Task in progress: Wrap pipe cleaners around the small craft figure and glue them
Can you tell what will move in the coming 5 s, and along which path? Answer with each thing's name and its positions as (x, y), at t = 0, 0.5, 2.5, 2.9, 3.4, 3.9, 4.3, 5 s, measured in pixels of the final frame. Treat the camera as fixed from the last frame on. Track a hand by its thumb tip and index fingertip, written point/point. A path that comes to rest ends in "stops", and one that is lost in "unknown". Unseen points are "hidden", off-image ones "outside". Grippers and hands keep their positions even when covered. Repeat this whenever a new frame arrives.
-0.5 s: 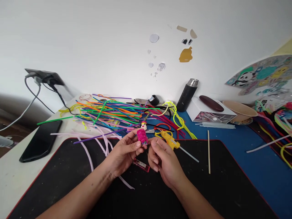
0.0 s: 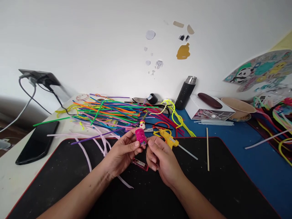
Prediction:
magenta pipe-cleaner-wrapped craft piece: (141, 137) (137, 135) (135, 134) (135, 135) (134, 135) (133, 133) (132, 130) (134, 131)
yellow hot glue gun: (169, 139) (169, 139) (168, 144) (167, 142) (169, 143) (166, 140) (165, 143) (164, 149)
left hand: (142, 143)/(141, 131) (136, 141)/(139, 131) (138, 140)/(134, 126) (139, 141)/(135, 126) (138, 142)/(135, 127) (136, 139)/(133, 125) (135, 135)/(131, 123) (138, 137)/(133, 125)
right hand: (149, 138)/(148, 148) (151, 137)/(146, 146) (173, 150)/(176, 161) (161, 149)/(172, 157) (164, 148)/(172, 155) (165, 144)/(164, 150) (156, 153)/(155, 147) (161, 148)/(153, 159)

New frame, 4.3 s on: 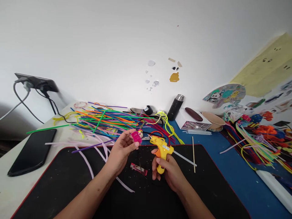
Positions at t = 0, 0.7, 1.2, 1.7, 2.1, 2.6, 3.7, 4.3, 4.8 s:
yellow hot glue gun: (162, 149) (162, 153) (163, 155) (163, 156) stops
left hand: (141, 142)/(135, 132) (142, 143)/(136, 133) (142, 144)/(137, 134) (144, 145)/(138, 135) (144, 146)/(138, 135) stops
right hand: (156, 157)/(153, 153) (160, 153)/(153, 163) (160, 154)/(153, 165) (160, 156)/(153, 168) (159, 157)/(153, 169) (157, 158)/(153, 171) (159, 158)/(156, 173) (159, 158)/(158, 176) (159, 158)/(157, 176)

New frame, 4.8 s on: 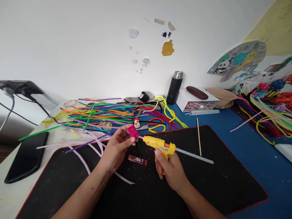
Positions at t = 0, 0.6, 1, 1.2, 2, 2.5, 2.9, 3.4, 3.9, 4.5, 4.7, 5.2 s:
magenta pipe-cleaner-wrapped craft piece: (133, 132) (129, 130) (128, 130) (127, 130) (126, 131) (127, 130) (128, 131) (130, 132) (129, 130) (132, 132) stops
yellow hot glue gun: (161, 147) (161, 144) (166, 138) (164, 139) (165, 134) (166, 135) (164, 136) (161, 138) (164, 134) stops
left hand: (137, 137)/(132, 127) (133, 134)/(128, 127) (130, 134)/(126, 126) (131, 134)/(127, 125) (129, 135)/(126, 124) (130, 135)/(126, 125) (131, 136)/(127, 125) (132, 136)/(129, 126) (132, 135)/(128, 125) (137, 137)/(130, 126) stops
right hand: (155, 148)/(157, 166) (156, 146)/(150, 154) (167, 135)/(155, 141) (166, 134)/(154, 143) (166, 125)/(158, 135) (168, 127)/(158, 137) (164, 130)/(159, 140) (158, 139)/(163, 150) (138, 124)/(139, 130) (139, 132)/(137, 134) (139, 133)/(138, 135) (138, 135)/(139, 137)

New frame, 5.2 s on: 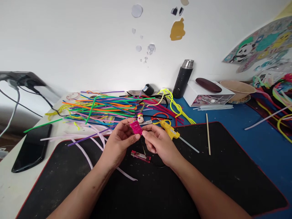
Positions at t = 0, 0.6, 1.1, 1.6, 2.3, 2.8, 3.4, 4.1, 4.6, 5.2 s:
left hand: (141, 135)/(135, 122) (142, 135)/(136, 122) (142, 135)/(138, 122) (141, 135)/(138, 122) (141, 136)/(138, 123) (140, 136)/(137, 123) (138, 135)/(136, 125) (136, 134)/(135, 125) (132, 130)/(131, 124) (133, 131)/(132, 124)
right hand: (141, 131)/(142, 132) (141, 132)/(143, 133) (141, 132)/(144, 133) (142, 131)/(144, 133) (144, 126)/(145, 135) (142, 128)/(143, 135) (142, 129)/(142, 134) (142, 130)/(142, 133) (143, 130)/(141, 134) (147, 127)/(155, 141)

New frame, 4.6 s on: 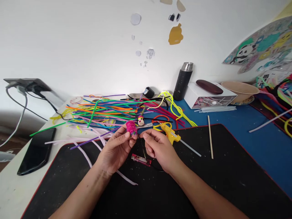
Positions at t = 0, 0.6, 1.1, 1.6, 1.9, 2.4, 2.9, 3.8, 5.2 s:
magenta pipe-cleaner-wrapped craft piece: (131, 128) (133, 130) (134, 130) (137, 132) (137, 133) (138, 133) (140, 136) (141, 139) (138, 148)
left hand: (131, 134)/(130, 128) (133, 134)/(131, 127) (133, 136)/(132, 128) (139, 138)/(137, 125) (141, 140)/(137, 126) (142, 140)/(138, 125) (142, 142)/(141, 127) (139, 142)/(141, 129) (140, 139)/(140, 142)
right hand: (142, 133)/(141, 137) (146, 130)/(154, 144) (143, 132)/(146, 141) (143, 132)/(146, 139) (142, 133)/(146, 138) (141, 135)/(146, 138) (149, 126)/(148, 133) (145, 129)/(145, 134) (138, 135)/(145, 140)

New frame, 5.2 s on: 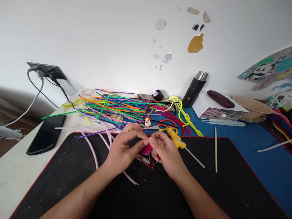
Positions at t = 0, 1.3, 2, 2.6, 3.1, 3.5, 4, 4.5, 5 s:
magenta pipe-cleaner-wrapped craft piece: (146, 148) (153, 140) (153, 140) (153, 141) (153, 141) (153, 142) stops
left hand: (149, 140)/(149, 143) (147, 134)/(151, 138) (150, 141)/(152, 140) (151, 145)/(153, 140) (152, 146)/(152, 141) (152, 147)/(153, 141) (152, 148)/(153, 142) (152, 148)/(153, 142) (153, 150)/(154, 140)
right hand: (149, 135)/(152, 141) (158, 130)/(159, 138) (157, 130)/(158, 138) (156, 131)/(157, 138) stops

